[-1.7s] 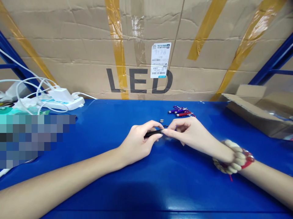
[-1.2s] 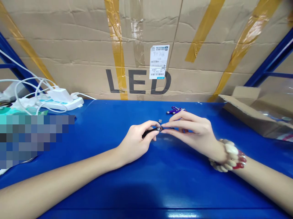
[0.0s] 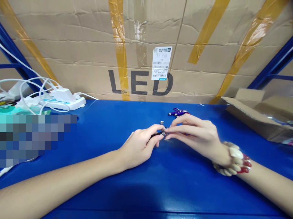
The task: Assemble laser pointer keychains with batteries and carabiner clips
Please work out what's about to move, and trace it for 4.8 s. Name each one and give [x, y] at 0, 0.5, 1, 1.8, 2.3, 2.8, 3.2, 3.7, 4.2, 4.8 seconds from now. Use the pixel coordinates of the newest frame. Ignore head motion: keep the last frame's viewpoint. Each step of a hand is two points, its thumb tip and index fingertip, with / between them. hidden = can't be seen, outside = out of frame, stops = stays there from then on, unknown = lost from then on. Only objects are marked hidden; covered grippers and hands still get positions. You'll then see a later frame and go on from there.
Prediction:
black laser pointer body: [157, 134] [157, 136] [156, 136] [155, 135] [155, 136] [154, 137] [155, 138] [159, 137] [158, 141] [158, 138]
left hand: [161, 135]/[167, 132] [161, 136]/[167, 133] [161, 134]/[168, 135] [162, 134]/[167, 133] [162, 135]/[166, 134] [163, 135]/[165, 135] [163, 136]/[167, 136] [163, 137]/[167, 137] [162, 143]/[162, 145] [161, 139]/[170, 139]
right hand: [171, 136]/[167, 132] [170, 137]/[168, 133] [170, 136]/[166, 131] [171, 136]/[164, 130] [171, 135]/[164, 131] [171, 137]/[167, 133] [170, 137]/[166, 134] [171, 136]/[169, 138] [163, 144]/[168, 143] [160, 143]/[168, 144]

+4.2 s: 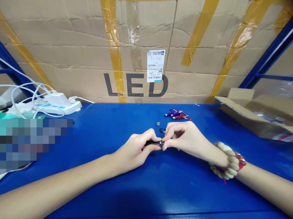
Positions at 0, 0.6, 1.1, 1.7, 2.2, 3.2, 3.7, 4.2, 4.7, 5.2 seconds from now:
black laser pointer body: [154, 143] [153, 140] [152, 135] [148, 131] [150, 134] [155, 142] [155, 141] [153, 140] [151, 138] [143, 128]
left hand: [158, 145]/[157, 147] [156, 140]/[165, 140] [154, 135]/[157, 142] [153, 130]/[153, 139] [155, 133]/[156, 142] [155, 142]/[163, 146] [156, 142]/[168, 141] [157, 141]/[166, 139] [159, 140]/[162, 139] [152, 124]/[152, 126]
right hand: [158, 146]/[163, 145] [155, 145]/[164, 145] [155, 144]/[159, 145] [161, 135]/[158, 129] [161, 135]/[159, 132] [159, 139]/[162, 141] [157, 139]/[161, 140] [158, 138]/[160, 138] [160, 136]/[161, 135] [164, 133]/[164, 127]

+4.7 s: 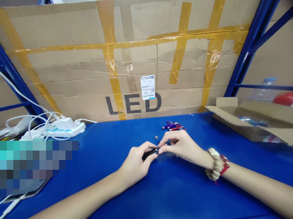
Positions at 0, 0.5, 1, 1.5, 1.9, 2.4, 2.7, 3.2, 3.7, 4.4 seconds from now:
black laser pointer body: [150, 153] [142, 143] [146, 139] [143, 143] [141, 143] [145, 147] [146, 147] [148, 149] [145, 144] [156, 151]
black carabiner clip with end cap: [166, 144] [164, 144] [162, 144] [157, 151] [154, 150] [154, 155] [154, 158] [156, 158] [158, 145] [157, 142]
left hand: [157, 153]/[160, 153] [150, 139]/[150, 141] [149, 138]/[150, 148] [152, 141]/[150, 149] [152, 144]/[146, 148] [152, 147]/[147, 152] [153, 148]/[148, 154] [154, 151]/[150, 156] [151, 143]/[149, 153] [157, 149]/[159, 168]
right hand: [157, 150]/[159, 149] [162, 147]/[162, 141] [161, 147]/[160, 146] [157, 155]/[155, 153] [157, 155]/[150, 148] [157, 161]/[157, 160] [156, 163]/[157, 162] [155, 161]/[160, 165] [159, 149]/[157, 151] [162, 146]/[158, 143]

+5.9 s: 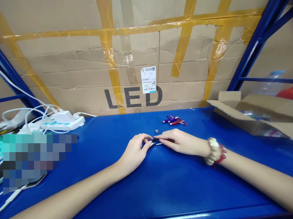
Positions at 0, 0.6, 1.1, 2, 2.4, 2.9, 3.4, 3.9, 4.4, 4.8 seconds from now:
black laser pointer body: [147, 143] [147, 148] [149, 148] hidden hidden hidden hidden [142, 123] [142, 124] [139, 123]
black carabiner clip with end cap: [157, 142] [159, 144] [163, 145] hidden hidden hidden hidden hidden [150, 126] hidden
bunch of purple and red laser pointer keychains: [174, 120] [174, 120] [174, 120] [183, 122] [167, 122] [120, 129] [111, 134] [107, 130] stops
left hand: [151, 140]/[153, 140] [152, 145]/[152, 144] [154, 147]/[155, 146] [190, 126]/[183, 115] [168, 123]/[167, 119] [120, 130]/[122, 125] [104, 125]/[111, 120] [138, 121]/[141, 126] [140, 123]/[143, 124] [141, 124]/[143, 124]
right hand: [160, 141]/[151, 140] [159, 133]/[152, 130] [202, 99]/[206, 102] [198, 104]/[194, 105] [177, 118]/[173, 118] [125, 134]/[121, 130] [113, 142]/[115, 138] [143, 125]/[142, 124] [144, 126]/[140, 122] [142, 123]/[141, 128]

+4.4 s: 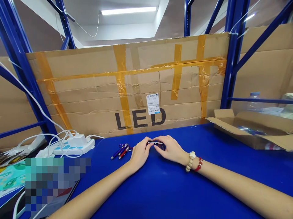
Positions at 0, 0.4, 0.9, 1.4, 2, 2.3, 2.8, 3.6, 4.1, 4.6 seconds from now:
black carabiner clip with end cap: [161, 145] hidden hidden hidden hidden hidden hidden hidden [158, 138] [156, 140]
left hand: [152, 142]/[154, 143] [153, 143]/[155, 144] [146, 137]/[151, 138] [143, 137]/[152, 137] [144, 138]/[153, 139] [144, 139]/[152, 140] [144, 138]/[152, 140] [154, 141]/[156, 144] [155, 140]/[157, 142] [153, 138]/[153, 147]
right hand: [156, 145]/[152, 141] [154, 142]/[152, 147] [151, 147]/[148, 148] [151, 148]/[151, 152] [151, 146]/[152, 151] [151, 147]/[151, 150] [151, 145]/[150, 150] [151, 150]/[149, 148] [158, 137]/[154, 135] [156, 143]/[151, 139]

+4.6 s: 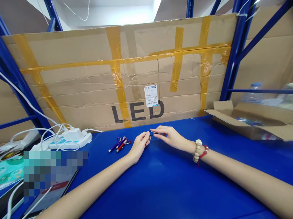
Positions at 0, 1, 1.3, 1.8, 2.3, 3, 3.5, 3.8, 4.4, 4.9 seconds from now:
black carabiner clip with end cap: [154, 133] [154, 140] [153, 140] [153, 140] [155, 134] hidden hidden hidden [155, 139] [155, 139]
single silver button battery: hidden hidden hidden hidden hidden hidden [151, 137] [153, 141] [156, 144] [156, 144]
left hand: [151, 131]/[151, 140] [152, 132]/[150, 144] [153, 132]/[148, 143] [152, 132]/[148, 143] [155, 137]/[154, 142] [157, 141]/[158, 139] [155, 139]/[156, 140] [155, 142]/[158, 140] [150, 144]/[157, 143] [149, 142]/[150, 146]
right hand: [154, 136]/[149, 132] [152, 137]/[151, 144] [153, 143]/[151, 145] [153, 143]/[153, 145] [154, 135]/[153, 137] [153, 134]/[151, 136] [159, 133]/[158, 135] [162, 137]/[160, 136] [156, 146]/[155, 142] [156, 146]/[156, 145]

